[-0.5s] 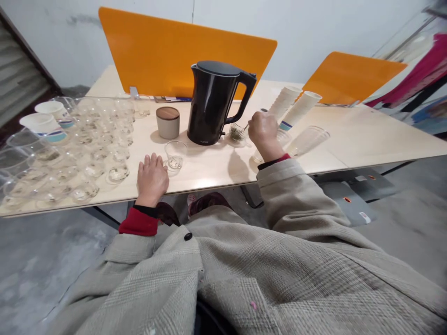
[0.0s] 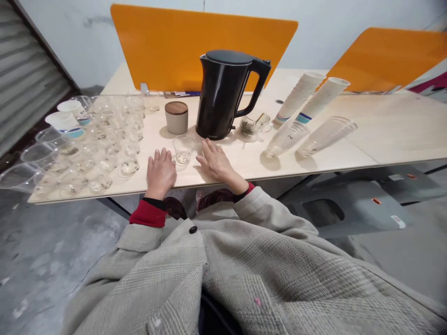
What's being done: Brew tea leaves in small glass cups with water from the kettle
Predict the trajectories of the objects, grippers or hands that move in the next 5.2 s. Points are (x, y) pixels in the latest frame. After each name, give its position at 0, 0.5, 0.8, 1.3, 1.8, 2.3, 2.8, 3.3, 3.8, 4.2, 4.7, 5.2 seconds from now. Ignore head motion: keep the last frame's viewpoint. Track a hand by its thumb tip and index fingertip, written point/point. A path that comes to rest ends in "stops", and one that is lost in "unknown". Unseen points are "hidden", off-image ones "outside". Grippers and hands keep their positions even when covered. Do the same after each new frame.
clear plastic cup: (183, 150) (183, 150) (183, 150) (183, 150) (183, 150) (183, 150) (183, 150) (183, 150) (183, 150) (183, 150) (169, 116) (159, 104)
right hand: (197, 157)/(202, 143) (194, 160)/(198, 147) (196, 160)/(201, 148) (196, 161)/(202, 148) (196, 161)/(201, 148) (197, 161)/(201, 148) (196, 161)/(201, 148) (196, 160)/(201, 147) (196, 160)/(201, 147) (180, 155)/(185, 132) (169, 118)/(173, 95) (158, 108)/(160, 95)

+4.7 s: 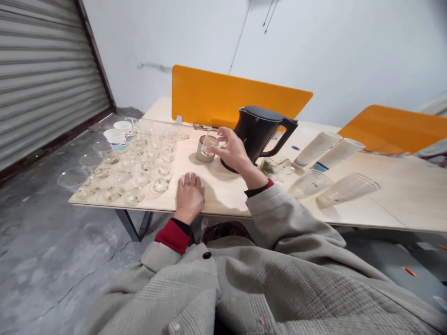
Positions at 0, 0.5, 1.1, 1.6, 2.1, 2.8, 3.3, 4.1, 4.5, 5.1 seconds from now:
clear plastic cup: (209, 146) (195, 133) (187, 139) stops
clear plastic cup: hidden hidden hidden hidden hidden (316, 178) (315, 178) (294, 161) (214, 167) (211, 166)
right hand: (209, 148)/(215, 130) (193, 135)/(196, 126) (187, 143)/(192, 132) (185, 143)/(191, 130) (202, 164)/(202, 149) (322, 179)/(313, 179) (325, 178)/(317, 181) (306, 163)/(297, 167) (220, 167)/(216, 172) (221, 154)/(218, 146)

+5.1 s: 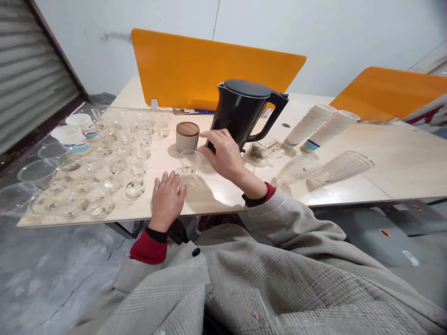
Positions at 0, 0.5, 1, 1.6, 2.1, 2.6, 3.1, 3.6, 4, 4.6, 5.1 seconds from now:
small gold spoon: (269, 147) (269, 147) (269, 147) (269, 147) (269, 147) (269, 147) (269, 147) (269, 147) (266, 145) (252, 167) (209, 184)
beige ceramic tea jar: (186, 140) (185, 142) (186, 131) (200, 181) (190, 189) (191, 186) (193, 186) (191, 186) (194, 185) stops
round wooden lid: (187, 128) (185, 128) (187, 117) (206, 168) (194, 180) (198, 174) (233, 177) (239, 179) stops
left hand: (183, 186)/(179, 175) (185, 187)/(180, 176) (185, 187)/(180, 176) (175, 183)/(175, 176) (199, 203)/(186, 168) (199, 200)/(187, 172) (201, 198)/(186, 171) (198, 197)/(182, 169) (203, 200)/(187, 169) stops
right hand: (199, 146)/(195, 138) (176, 132)/(183, 121) (177, 126)/(183, 109) (195, 180)/(197, 150) (181, 192)/(187, 167) (184, 181)/(188, 159) (222, 181)/(229, 166) (266, 142)/(279, 134) (272, 136)/(264, 138) (285, 172)/(276, 169) (217, 180)/(210, 184)

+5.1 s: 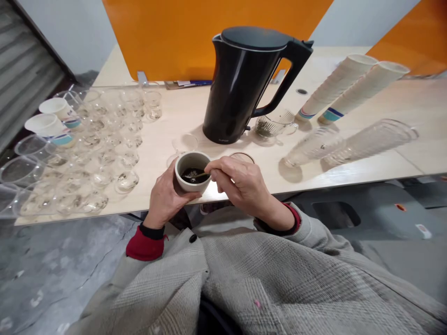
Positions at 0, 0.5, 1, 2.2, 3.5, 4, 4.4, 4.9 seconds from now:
small gold spoon: (203, 174) (218, 157) (215, 129) (322, 107) (279, 125) (279, 125) (279, 125) hidden
beige ceramic tea jar: (193, 175) (194, 174) (194, 174) (192, 173) (193, 175) (186, 174) (184, 177) (204, 163)
round wooden lid: (241, 158) (241, 158) (241, 158) (241, 158) (235, 157) (185, 171) (184, 172) (211, 152)
right hand: (211, 170)/(203, 175) (241, 145)/(235, 152) (238, 131)/(225, 133) (341, 111)/(321, 107) (218, 165)/(223, 138) (167, 189)/(175, 155) (170, 192)/(175, 152) (197, 169)/(200, 129)

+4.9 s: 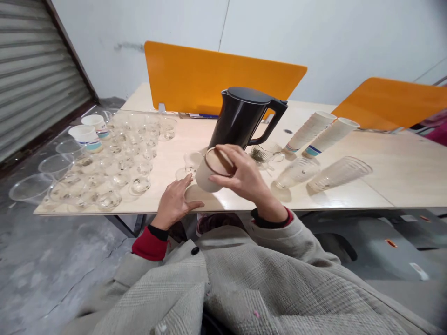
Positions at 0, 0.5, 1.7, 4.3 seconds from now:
beige ceramic tea jar: (212, 172) (193, 130) (191, 137) (193, 137)
round wooden lid: (220, 161) (193, 116) (192, 126) (194, 127)
black electric kettle: (240, 120) (240, 120) (240, 120) (244, 138)
left hand: (203, 202)/(193, 174) (203, 203)/(195, 179) (201, 201)/(196, 179) (188, 180)/(179, 166)
right hand: (206, 175)/(211, 147) (185, 126)/(191, 110) (186, 134)/(190, 126) (285, 124)/(277, 123)

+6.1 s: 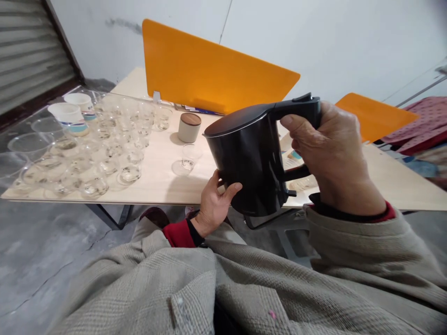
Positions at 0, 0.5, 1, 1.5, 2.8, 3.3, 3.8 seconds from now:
black electric kettle: (248, 160) (246, 160) (245, 157) (244, 157) hidden (229, 118) hidden
left hand: (243, 180)/(232, 172) (242, 179)/(231, 171) (242, 179)/(231, 171) (241, 178)/(230, 170) (219, 189)/(213, 167) (196, 186)/(192, 170) (184, 171)/(177, 160)

